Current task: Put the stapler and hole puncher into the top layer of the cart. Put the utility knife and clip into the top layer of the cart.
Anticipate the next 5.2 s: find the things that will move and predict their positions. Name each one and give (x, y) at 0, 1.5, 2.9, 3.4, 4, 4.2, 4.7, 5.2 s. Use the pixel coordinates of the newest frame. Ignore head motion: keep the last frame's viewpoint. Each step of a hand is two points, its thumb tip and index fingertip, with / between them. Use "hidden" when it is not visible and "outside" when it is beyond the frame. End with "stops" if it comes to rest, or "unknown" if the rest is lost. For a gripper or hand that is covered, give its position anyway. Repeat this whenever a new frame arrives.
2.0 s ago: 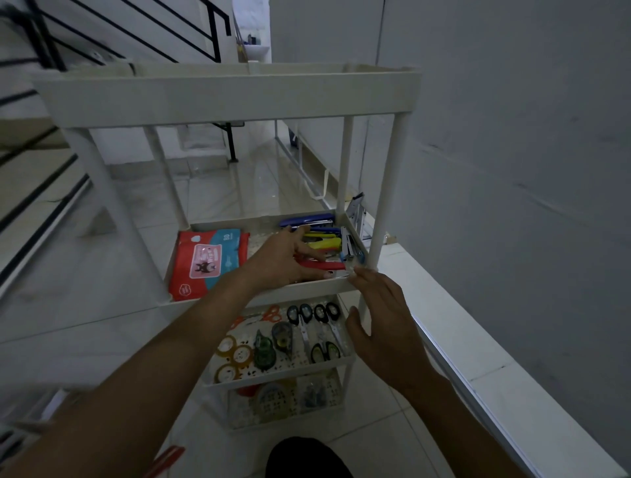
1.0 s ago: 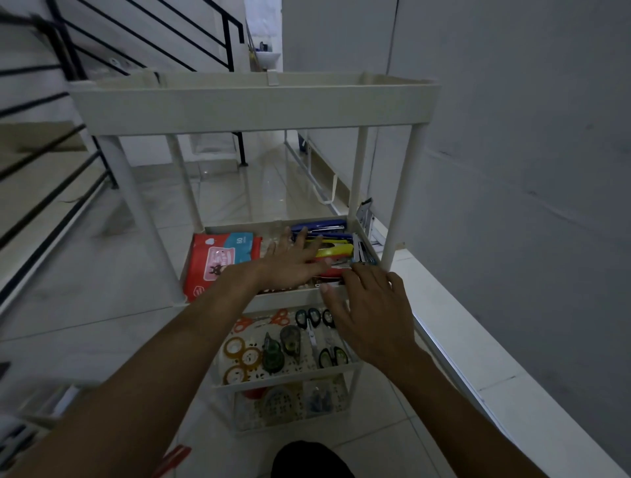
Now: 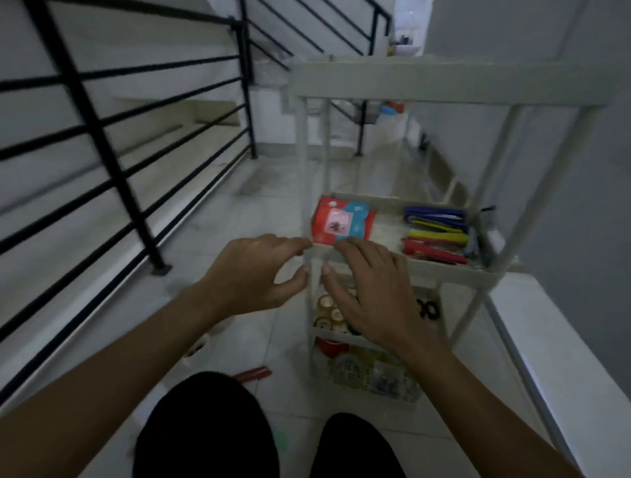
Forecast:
green and clear utility knife: (279, 440) (218, 445) outside outside outside outside outside outside
red utility knife: (250, 376) (250, 376) outside outside outside outside outside outside
small pink and silver stapler: hidden (203, 406) (203, 406) (200, 408) (157, 430) (141, 457) (130, 469) (131, 477)
small pink and silver stapler: hidden (147, 437) (147, 437) (147, 437) (141, 440) (136, 441) (135, 447) (133, 467)
left hand: (307, 274)/(307, 249) (232, 449)/(211, 440) outside outside outside outside outside outside
right hand: (328, 267)/(336, 249) (233, 415)/(231, 399) (200, 448)/(193, 442) (202, 420)/(209, 402) (147, 441)/(155, 435) (141, 466)/(141, 455) outside/(112, 449) outside/(128, 454)

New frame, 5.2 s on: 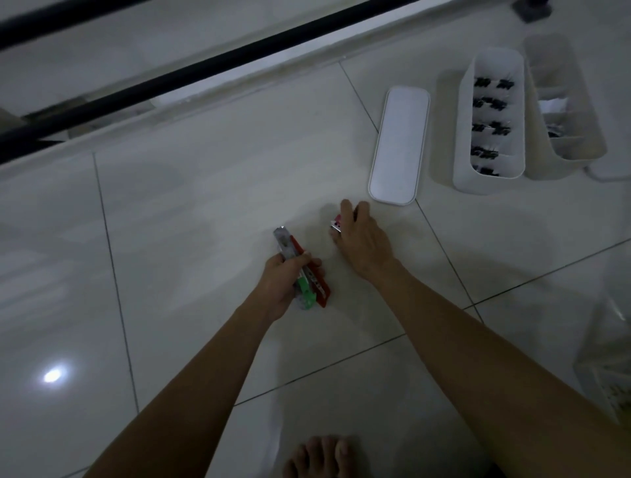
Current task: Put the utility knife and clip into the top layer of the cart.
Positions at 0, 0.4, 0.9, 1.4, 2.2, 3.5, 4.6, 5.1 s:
green and clear utility knife: (295, 267) (321, 239) (414, 143) hidden hidden hidden hidden hidden
red utility knife: (310, 270) (338, 244) (432, 161) outside hidden hidden hidden hidden
small pink and silver stapler: (336, 228) (382, 224) (622, 153) hidden hidden hidden hidden hidden
small pink and silver stapler: (341, 220) (380, 239) (550, 153) hidden hidden hidden hidden hidden
left hand: (309, 256)/(312, 260) (340, 227)/(343, 227) (458, 123)/(469, 127) unknown
right hand: (333, 229)/(347, 206) (373, 191)/(373, 205) (606, 110)/(553, 76) unknown

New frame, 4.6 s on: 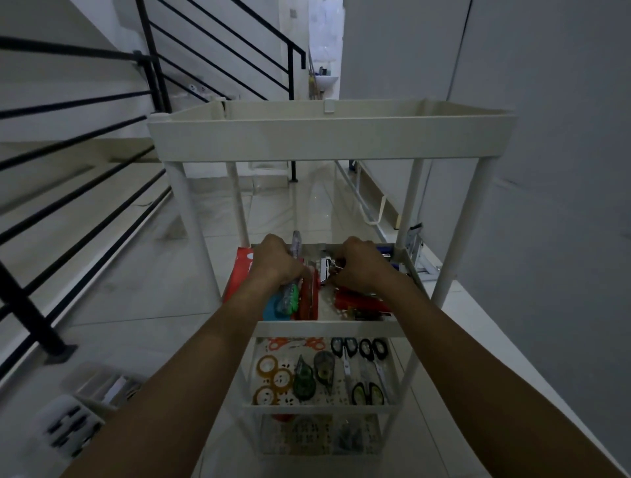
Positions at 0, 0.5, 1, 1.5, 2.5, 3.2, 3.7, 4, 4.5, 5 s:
green and clear utility knife: (293, 279) (316, 294) (310, 295) (307, 291) stops
red utility knife: (308, 294) (299, 306) (290, 308) (290, 308) hidden hidden hidden hidden hidden hidden
small pink and silver stapler: (337, 266) (336, 253) (326, 267) (324, 292) (320, 296) stops
left hand: (313, 270)/(295, 263) (320, 274)/(306, 266) (316, 295)/(310, 270) (307, 293)/(304, 266) (303, 286)/(302, 266) (322, 304)/(300, 267) (321, 296)/(304, 279) (304, 287)/(301, 277) (297, 317)/(292, 297) (295, 296)/(283, 305)
right hand: (331, 276)/(341, 269) (324, 256)/(331, 260) (330, 272)/(318, 249) (340, 299)/(318, 283) (315, 315)/(324, 302) (325, 272)/(335, 272) (338, 276)/(339, 281) (339, 270)/(331, 274) (311, 294)/(309, 280) (295, 293)/(293, 281)

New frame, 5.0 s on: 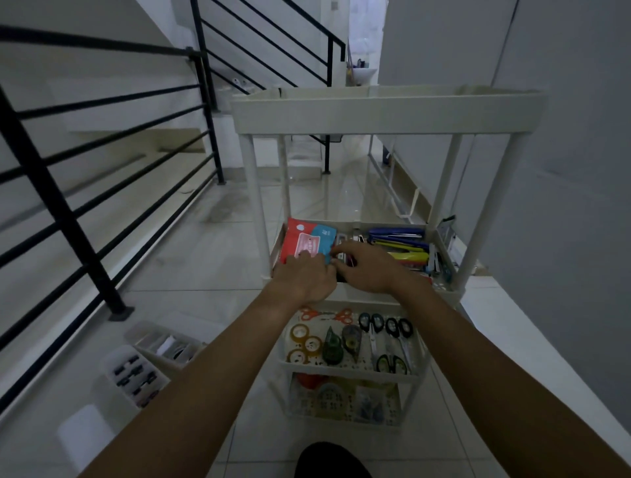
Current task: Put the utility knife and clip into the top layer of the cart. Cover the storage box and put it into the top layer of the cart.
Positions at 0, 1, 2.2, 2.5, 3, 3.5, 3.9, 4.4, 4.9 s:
beige divided box of cables: (166, 346) (166, 346) (166, 346) (166, 346) (166, 346) (166, 346) (166, 346) (166, 346) (150, 339)
left hand: (331, 263)/(320, 272) (329, 257)/(324, 233) (332, 246)/(325, 234) (337, 247)/(326, 232) (279, 335)/(272, 308) (174, 446)/(158, 412) (130, 411)/(121, 388) (135, 351)/(128, 346) (182, 374)/(163, 357)
right hand: (332, 260)/(330, 251) (345, 254)/(335, 253) (343, 257)/(336, 253) (348, 248)/(344, 244) (296, 327)/(293, 303) (219, 421)/(210, 404) (152, 395)/(150, 380) (163, 314)/(168, 309) (185, 353)/(185, 340)

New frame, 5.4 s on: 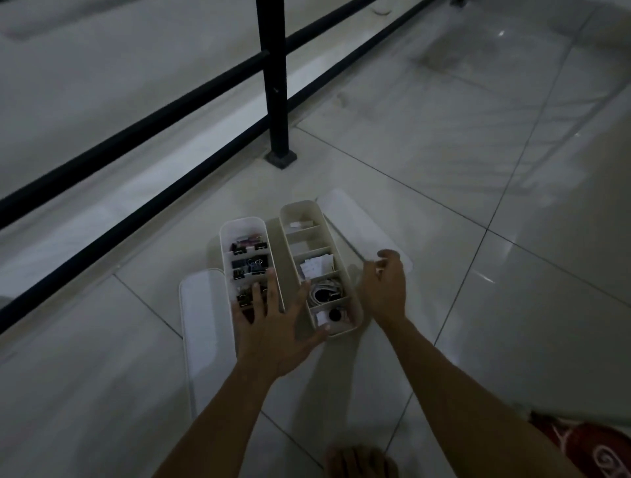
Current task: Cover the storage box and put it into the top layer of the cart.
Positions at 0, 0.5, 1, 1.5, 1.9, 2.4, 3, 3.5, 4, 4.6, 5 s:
white oblong box lid: (207, 340) (207, 340) (207, 340) (207, 340) (206, 346) (209, 345) (202, 326) (249, 300) (258, 290) stops
off-white oblong box lid: (363, 232) (361, 238) (373, 241) (318, 261) (323, 261) (317, 261) stops
left hand: (330, 323)/(306, 274) (331, 322)/(303, 274) (332, 322)/(304, 274) (305, 332)/(281, 280) (227, 326)/(218, 315) (245, 353)/(205, 332) (209, 318)/(207, 307) (283, 279)/(235, 271) (285, 266)/(227, 259) (283, 267)/(216, 265) (283, 266)/(218, 263)
right hand: (371, 262)/(378, 252) (369, 275)/(381, 258) (361, 267)/(393, 270) (300, 305)/(353, 275) (308, 301)/(363, 277) (305, 302)/(357, 275) (304, 301)/(355, 276) (305, 305)/(350, 279) (307, 300)/(349, 274) (302, 304)/(348, 269) (303, 301)/(349, 269)

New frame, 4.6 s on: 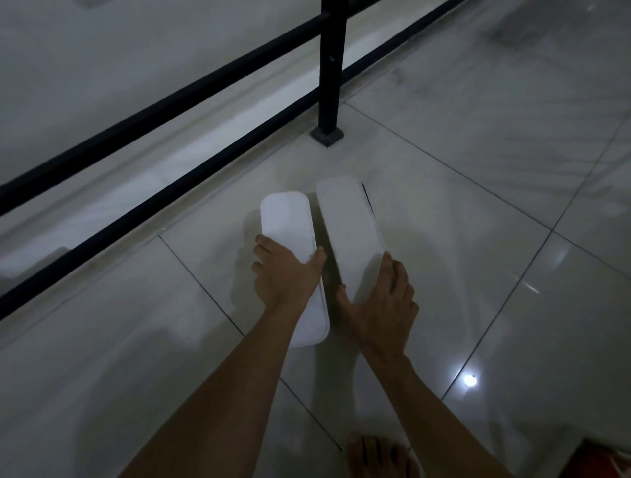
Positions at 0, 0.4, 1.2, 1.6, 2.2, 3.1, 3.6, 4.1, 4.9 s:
white divided box of binder clips: (297, 271) (297, 271) (295, 276) (296, 275) (292, 279) (292, 279) (292, 279) (292, 279) (263, 224)
beige divided box of cables: (352, 249) (352, 249) (355, 257) (373, 276) (370, 275) (364, 271) (364, 271) (364, 271) (406, 253)
white oblong box lid: (294, 268) (293, 267) (292, 275) (292, 274) (291, 272) (290, 275) (288, 278) (288, 275) (237, 226)
off-white oblong box lid: (354, 241) (357, 240) (356, 248) (373, 269) (371, 269) (368, 267) (367, 265) (366, 261) (417, 232)
left hand: (322, 247)/(255, 237) (321, 245)/(257, 235) (324, 260)/(258, 245) (321, 254)/(311, 224) (314, 231)/(303, 199) (314, 235)/(303, 206) (327, 304)/(305, 263) (331, 312)/(306, 261) (295, 291)/(211, 202)
right hand: (338, 286)/(390, 256) (339, 283)/(391, 256) (329, 248)/(345, 217) (337, 262)/(353, 233) (330, 239)/(342, 205) (328, 229)/(336, 199) (349, 286)/(367, 254) (342, 291)/(370, 250) (374, 271)/(420, 182)

